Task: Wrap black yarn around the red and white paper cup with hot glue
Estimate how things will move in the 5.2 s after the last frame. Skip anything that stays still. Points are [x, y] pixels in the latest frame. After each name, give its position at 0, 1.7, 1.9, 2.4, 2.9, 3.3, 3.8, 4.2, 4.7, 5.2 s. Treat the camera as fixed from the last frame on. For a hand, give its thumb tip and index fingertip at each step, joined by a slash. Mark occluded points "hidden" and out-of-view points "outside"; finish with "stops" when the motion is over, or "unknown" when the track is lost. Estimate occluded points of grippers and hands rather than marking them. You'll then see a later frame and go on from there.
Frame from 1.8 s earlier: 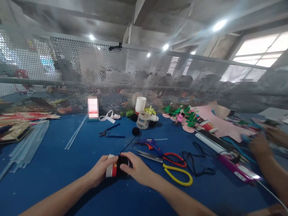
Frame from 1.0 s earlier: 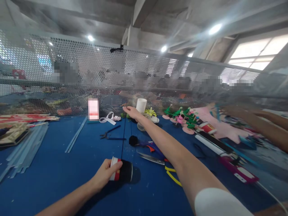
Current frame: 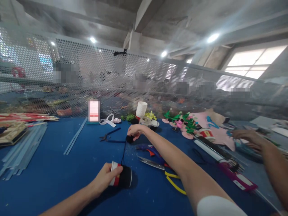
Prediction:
red and white paper cup wrapped in black yarn: [121, 175] [122, 176] [123, 177] [123, 172] [119, 160] stops
ball of black yarn: [130, 139] [131, 128] stops
blue hot glue gun: [151, 149] [151, 149] [151, 149] [151, 149] [152, 149] [150, 142] [141, 159] [141, 162] [140, 166] [140, 169]
left hand: [126, 166]/[118, 177] [124, 165]/[119, 177] [123, 161]/[120, 174] [126, 161]/[123, 168] [120, 150]/[118, 157] [120, 151]/[119, 160] stops
right hand: [126, 134]/[126, 134] [141, 157]/[130, 161] [129, 151]/[125, 158] [127, 152]/[115, 158] [152, 147]/[152, 144] [150, 149]/[149, 146] [138, 165]/[139, 170] [138, 166]/[138, 169] [138, 169]/[139, 172] [139, 171]/[139, 176]

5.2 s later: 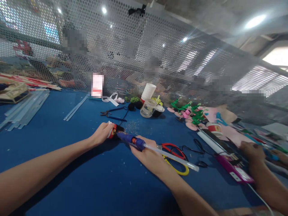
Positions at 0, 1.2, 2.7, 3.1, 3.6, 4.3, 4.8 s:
blue hot glue gun: [135, 142] [134, 143] [141, 136] [141, 136] [138, 139] [136, 142] [135, 143]
left hand: [116, 125]/[113, 132] [115, 125]/[113, 132] [117, 129]/[110, 139] [117, 129]/[110, 139] [116, 127]/[109, 136] [116, 125]/[111, 134] [116, 125]/[111, 134]
right hand: [133, 144]/[133, 147] [134, 145]/[135, 150] [138, 139]/[138, 144] [138, 139]/[136, 142] [137, 142]/[137, 146] [136, 145]/[136, 149] [135, 145]/[136, 149]

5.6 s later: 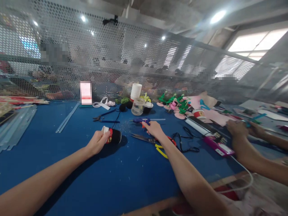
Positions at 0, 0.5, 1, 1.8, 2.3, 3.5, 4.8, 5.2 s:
red and white paper cup wrapped in black yarn: [112, 136] [117, 139] [120, 143] [118, 142] [119, 145] [121, 146] [120, 142] [113, 134]
left hand: [110, 131]/[104, 141] [114, 138]/[108, 148] [117, 137]/[109, 148] [117, 133]/[111, 143] [118, 133]/[117, 143] [119, 138]/[111, 150] [116, 138]/[108, 150] [109, 129]/[109, 138]
right hand: [143, 122]/[145, 129] [117, 123]/[113, 132] [120, 127]/[120, 130] [122, 125]/[124, 126] [123, 124]/[126, 126] [120, 129]/[122, 130] [126, 123]/[124, 127] [126, 125]/[123, 125]

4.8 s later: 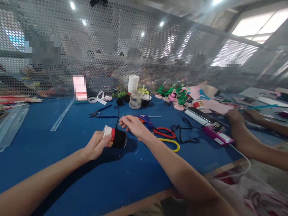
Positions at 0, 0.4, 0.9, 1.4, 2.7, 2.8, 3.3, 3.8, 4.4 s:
red and white paper cup wrapped in black yarn: [116, 137] [109, 130] [108, 129] [110, 132] [108, 131] stops
blue hot glue gun: [145, 120] [145, 120] [145, 120] [145, 120] [142, 110] [139, 114] [124, 127] [123, 132] [121, 137]
left hand: [111, 134]/[104, 146] [104, 125]/[104, 135] [104, 125]/[103, 135] [109, 122]/[110, 128] [106, 124]/[103, 133] stops
right hand: [122, 117]/[120, 122] [122, 120]/[119, 121] [119, 134]/[117, 121] [112, 141]/[111, 122] [139, 118]/[140, 117] [135, 120]/[136, 122] [126, 133]/[127, 137] [126, 136]/[127, 138] [127, 140]/[126, 141]

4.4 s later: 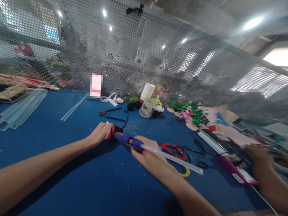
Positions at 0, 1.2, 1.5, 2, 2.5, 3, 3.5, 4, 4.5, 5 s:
blue hot glue gun: [132, 142] [134, 139] [135, 138] [137, 134] [139, 134] [139, 133] [139, 132] [138, 134] [137, 134] [136, 136]
left hand: [114, 124]/[112, 132] [115, 125]/[110, 135] [115, 125]/[109, 135] stops
right hand: [134, 146]/[132, 147] [135, 143]/[136, 147] [136, 142]/[137, 147] [137, 139]/[137, 143] [137, 140]/[137, 144] [137, 138]/[138, 144] [137, 137]/[137, 142] [137, 139]/[139, 145] [137, 139]/[137, 144] [136, 141]/[136, 144]

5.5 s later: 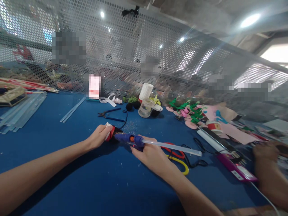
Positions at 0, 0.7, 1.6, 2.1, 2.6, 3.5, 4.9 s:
red and white paper cup wrapped in black yarn: [114, 133] [114, 133] [114, 134] [115, 135] [115, 134] [119, 136] [124, 147]
blue hot glue gun: [132, 140] [130, 144] [135, 136] [136, 132] [151, 122] [159, 133] [159, 133]
left hand: [113, 126]/[108, 135] [113, 125]/[109, 134] [114, 126]/[108, 136] [114, 127]/[106, 137] [114, 127]/[106, 136] [117, 130]/[110, 140] [123, 136]/[113, 146]
right hand: [134, 145]/[135, 148] [133, 147]/[133, 150] [135, 140]/[135, 143] [134, 137]/[135, 142] [146, 126]/[147, 129] [124, 120]/[117, 130] [131, 121]/[129, 126]

